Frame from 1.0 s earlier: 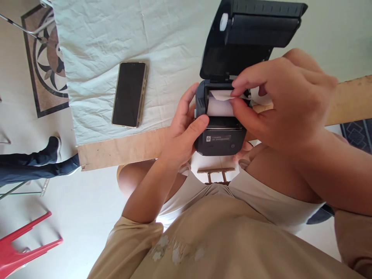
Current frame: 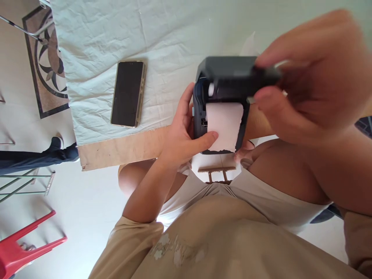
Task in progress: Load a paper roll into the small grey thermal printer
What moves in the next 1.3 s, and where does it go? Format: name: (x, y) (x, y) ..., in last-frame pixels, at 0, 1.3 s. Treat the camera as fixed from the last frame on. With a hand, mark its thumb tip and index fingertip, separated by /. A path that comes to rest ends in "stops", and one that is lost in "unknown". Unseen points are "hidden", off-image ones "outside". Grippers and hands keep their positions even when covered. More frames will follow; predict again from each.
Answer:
white paper roll with wide core: (224, 122) (219, 146)
left hand: (217, 132)/(197, 86) (222, 123)/(208, 105)

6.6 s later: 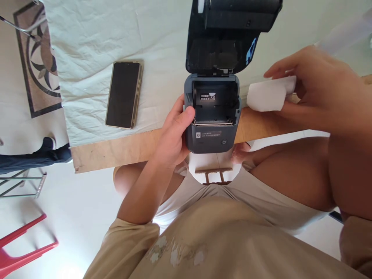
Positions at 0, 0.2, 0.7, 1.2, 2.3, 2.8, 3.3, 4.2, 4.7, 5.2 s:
white paper roll with narrow core: hidden (288, 78) (298, 52) hidden (279, 79) (260, 80) (274, 68) (282, 93) (261, 152) (250, 144)
left hand: (195, 95)/(206, 98) (195, 95)/(204, 97) (196, 96)/(203, 94) (196, 97)/(202, 95) (188, 96)/(199, 100) (190, 95)/(199, 96) (190, 97)/(198, 99) (194, 96)/(190, 115) (257, 134)/(247, 110) (232, 146)/(234, 153)

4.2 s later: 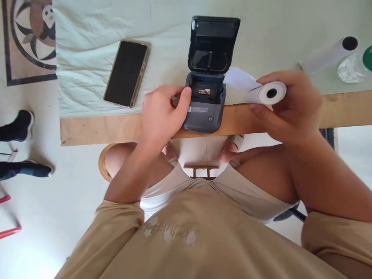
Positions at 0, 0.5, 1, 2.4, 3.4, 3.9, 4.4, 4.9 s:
white paper roll with narrow core: (266, 93) (243, 136) (236, 131) (229, 132) (232, 139) (236, 159) (236, 166) (236, 168)
left hand: (195, 83)/(188, 101) (242, 118)/(237, 101) (221, 133)/(222, 138) (213, 154)/(226, 141) (235, 150)/(240, 134) (240, 157)/(233, 158) (240, 172)/(238, 141) (238, 174)/(242, 127)
right hand: (244, 108)/(250, 86) (233, 142)/(220, 131) unknown

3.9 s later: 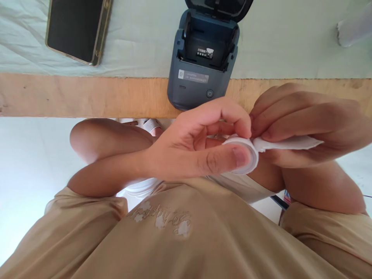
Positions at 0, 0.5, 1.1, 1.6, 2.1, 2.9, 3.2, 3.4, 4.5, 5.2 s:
small grey thermal printer: (202, 62) (202, 62) (202, 62) (202, 62) (202, 62) (202, 62) (202, 62) (202, 62) (202, 62) (203, 73)
white paper roll with narrow core: (239, 155) (237, 162) (235, 164) (239, 165) (239, 159) (275, 167) (253, 155) (248, 137) (238, 110) (214, 20)
left hand: (247, 153)/(235, 152) (240, 171)/(243, 129) (237, 173)/(251, 109) (263, 176)/(272, 101) (239, 174)/(258, 114) (270, 185)/(290, 142) (243, 156)/(309, 138) (240, 147)/(273, 105) (226, 119)/(241, 86) (188, 25)/(181, 66)

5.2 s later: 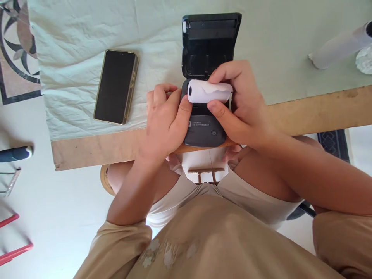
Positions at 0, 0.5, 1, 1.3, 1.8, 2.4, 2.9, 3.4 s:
small grey thermal printer: (206, 112) (209, 119) (214, 116) (215, 116) (214, 117) (212, 116) (210, 116) (213, 117)
white paper roll with narrow core: (209, 92) (227, 78) (227, 90) (228, 95) (222, 96) (214, 121) (213, 127) (216, 128)
left hand: (192, 96)/(187, 109) (201, 107)/(191, 84) (205, 112)/(194, 79) (210, 124)/(196, 82) (209, 121)/(195, 81) (210, 117)/(197, 91) (208, 118)/(185, 80) (219, 126)/(189, 82)
right hand: (211, 105)/(207, 88) (230, 98)/(228, 83) (223, 102)/(232, 90) (232, 104)/(230, 97) (228, 105)/(231, 107) (219, 154)/(222, 144) (212, 144)/(216, 114) unknown

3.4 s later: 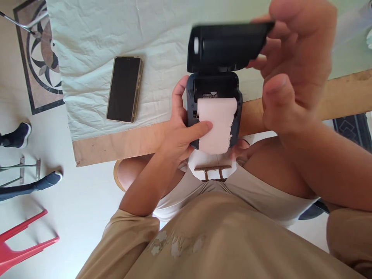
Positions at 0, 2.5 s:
left hand: (218, 116)/(189, 78) (211, 88)/(209, 84)

